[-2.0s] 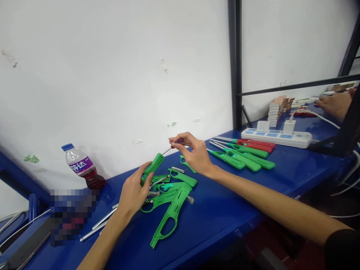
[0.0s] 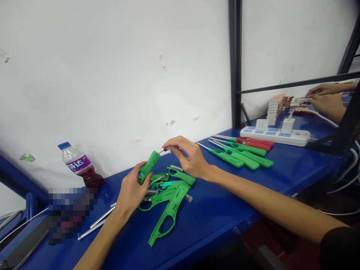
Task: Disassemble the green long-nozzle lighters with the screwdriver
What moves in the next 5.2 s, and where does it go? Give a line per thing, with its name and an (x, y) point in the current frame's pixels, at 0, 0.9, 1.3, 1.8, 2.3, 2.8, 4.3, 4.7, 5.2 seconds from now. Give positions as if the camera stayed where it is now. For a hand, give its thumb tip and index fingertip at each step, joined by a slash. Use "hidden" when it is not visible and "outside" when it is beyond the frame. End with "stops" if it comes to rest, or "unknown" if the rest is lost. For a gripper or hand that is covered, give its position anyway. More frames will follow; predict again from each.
right hand: (173, 148)/(163, 148) (169, 152)/(160, 150) (167, 152)/(162, 147) (169, 150)/(164, 150) (167, 154)/(160, 153) (166, 155)/(163, 151) (166, 154)/(162, 151) stops

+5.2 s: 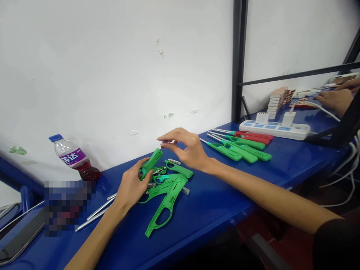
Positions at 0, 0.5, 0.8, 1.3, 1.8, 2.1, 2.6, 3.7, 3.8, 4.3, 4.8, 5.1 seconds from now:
small purple screwdriver: (166, 143) (167, 144) (168, 144) (167, 144) (169, 148) (170, 147) (170, 150) (168, 151) stops
right hand: (164, 145)/(157, 142) (165, 146)/(157, 146) (165, 148)/(157, 146) (164, 147)/(157, 146) (161, 152)/(157, 150) (165, 148)/(156, 147) (163, 151)/(156, 151) (163, 154)/(157, 154) stops

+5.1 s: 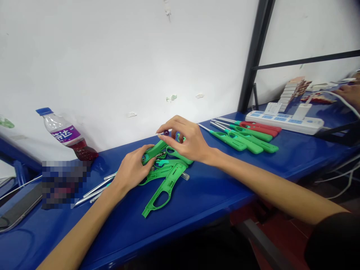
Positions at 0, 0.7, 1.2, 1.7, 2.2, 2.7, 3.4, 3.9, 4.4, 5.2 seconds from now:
right hand: (162, 136)/(159, 135) (163, 136)/(159, 136) (163, 135)/(159, 134) (166, 131)/(158, 128) (169, 126)/(160, 120) (166, 129)/(159, 124) (166, 130)/(159, 127) (165, 135)/(159, 135) (168, 127)/(159, 121) (166, 128)/(161, 120)

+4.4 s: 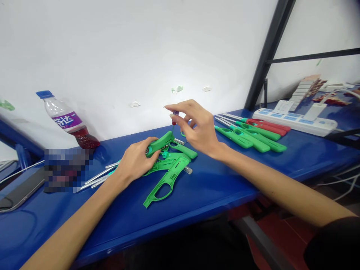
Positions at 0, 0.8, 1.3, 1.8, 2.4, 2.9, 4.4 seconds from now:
small purple screwdriver: (174, 121) (176, 117) (176, 117) (178, 115) (179, 114) (178, 115) (175, 116)
right hand: (176, 117)/(166, 109) (173, 117)/(168, 109) (178, 114)/(169, 104) (177, 113)/(171, 101) (178, 111)/(176, 100) (177, 111)/(177, 106) (179, 113)/(169, 106)

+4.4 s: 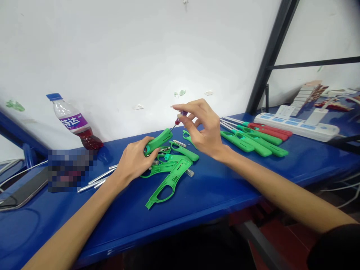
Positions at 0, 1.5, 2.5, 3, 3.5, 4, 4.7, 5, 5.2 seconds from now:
small purple screwdriver: (179, 120) (176, 123) (177, 121) (213, 145) hidden hidden hidden hidden hidden
green long-nozzle lighter: (157, 143) (156, 142) (155, 142) (156, 141) (161, 150) (160, 137) (158, 142) (158, 142) (159, 149)
left hand: (159, 148)/(156, 141) (157, 147)/(154, 140) (157, 147)/(154, 139) (157, 148)/(154, 140) (164, 156)/(165, 145) (153, 145)/(150, 141) (151, 148)/(146, 153) stops
right hand: (183, 117)/(173, 110) (176, 125)/(171, 120) (180, 118)/(175, 112) (199, 133)/(195, 133) (167, 145)/(165, 141) (171, 136)/(177, 141) (172, 139)/(166, 134) (171, 143)/(168, 135) (165, 154)/(166, 142)

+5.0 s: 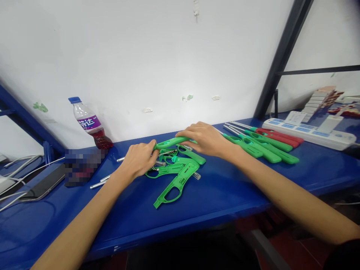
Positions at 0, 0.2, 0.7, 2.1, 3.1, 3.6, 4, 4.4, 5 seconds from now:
green long-nozzle lighter: (167, 144) (167, 150) (168, 151) (168, 152) (168, 151) (169, 151) (171, 151) (173, 149) (176, 149)
green lighter casing half: hidden hidden (173, 147) (175, 146) (176, 141) (178, 139) (179, 137) (182, 131) (186, 126)
left hand: (157, 149)/(154, 151) (158, 151)/(156, 152) (160, 152)/(156, 157) (163, 151)/(158, 156) (162, 150)/(159, 152) (168, 151)/(162, 152) (169, 151)/(163, 151) stops
right hand: (180, 145)/(177, 138) (174, 156)/(174, 145) (175, 157)/(173, 143) (173, 152)/(177, 145) (173, 146)/(178, 140) (174, 146)/(179, 137) (174, 142)/(181, 135) (177, 137)/(183, 131) (179, 132)/(186, 127)

